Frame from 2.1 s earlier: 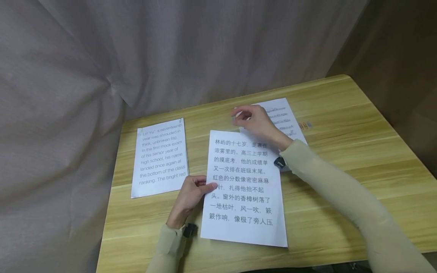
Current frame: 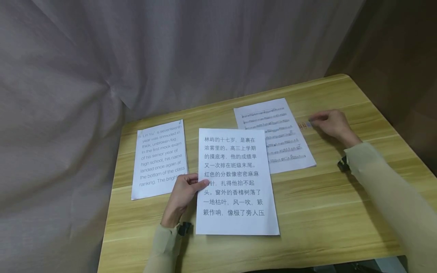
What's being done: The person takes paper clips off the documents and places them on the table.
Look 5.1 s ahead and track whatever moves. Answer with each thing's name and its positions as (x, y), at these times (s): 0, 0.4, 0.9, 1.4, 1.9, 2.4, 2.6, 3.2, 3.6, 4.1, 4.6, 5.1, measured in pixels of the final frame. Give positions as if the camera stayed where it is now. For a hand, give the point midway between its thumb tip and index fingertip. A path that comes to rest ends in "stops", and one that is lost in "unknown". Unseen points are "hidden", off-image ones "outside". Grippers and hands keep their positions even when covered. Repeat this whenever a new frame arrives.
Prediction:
Chinese text document: (235, 180) (234, 180) (233, 179) (232, 178) (223, 170) (214, 158) (211, 155) (214, 150) (215, 151) (210, 151) stops
left hand: (216, 180) (216, 180) (215, 180) (214, 179) (208, 172) (200, 161) (198, 158) (200, 152) (200, 153) (197, 154) (198, 155) (194, 156)
right hand: (317, 120) (318, 120) (319, 121) (319, 118) (307, 121) (289, 128) (286, 130) (280, 134) (280, 135) (280, 137) stops

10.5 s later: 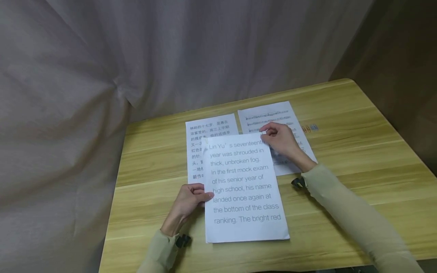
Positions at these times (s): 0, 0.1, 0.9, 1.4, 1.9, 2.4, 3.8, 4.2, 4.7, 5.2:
green paper clip: (262, 133) (263, 133) (273, 128) (302, 124) (317, 124) (318, 125) hidden (319, 125) stops
yellow paper clip: (207, 140) (207, 140) (207, 140) (207, 140) (207, 140) (207, 140) (207, 140) (207, 140) (207, 140) (214, 134)
right hand: (268, 134) (268, 134) (279, 130) (308, 124) (324, 121) (326, 122) (307, 116) (269, 127) (232, 135) (222, 141)

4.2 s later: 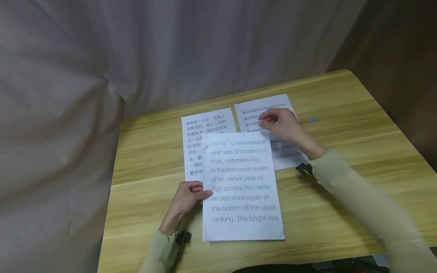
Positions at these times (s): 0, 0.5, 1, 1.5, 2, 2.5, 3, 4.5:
yellow paper clip: (208, 136) (208, 136) (211, 135) (213, 136) (213, 135) (214, 134) (215, 135) (234, 122)
right hand: (266, 122) (229, 132) (219, 137) (220, 138) (220, 137) (221, 136) (222, 137) (242, 124)

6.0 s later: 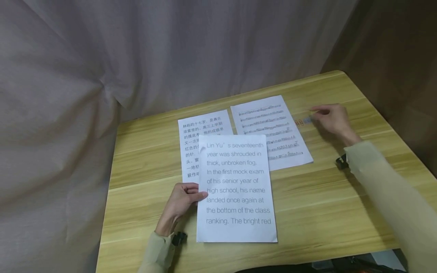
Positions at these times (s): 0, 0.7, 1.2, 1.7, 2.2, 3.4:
English text document: (235, 186) (218, 182) (192, 174) (166, 167) (147, 164) (150, 160)
left hand: (214, 193) (199, 189) (176, 182) (155, 176) (137, 172) (137, 168)

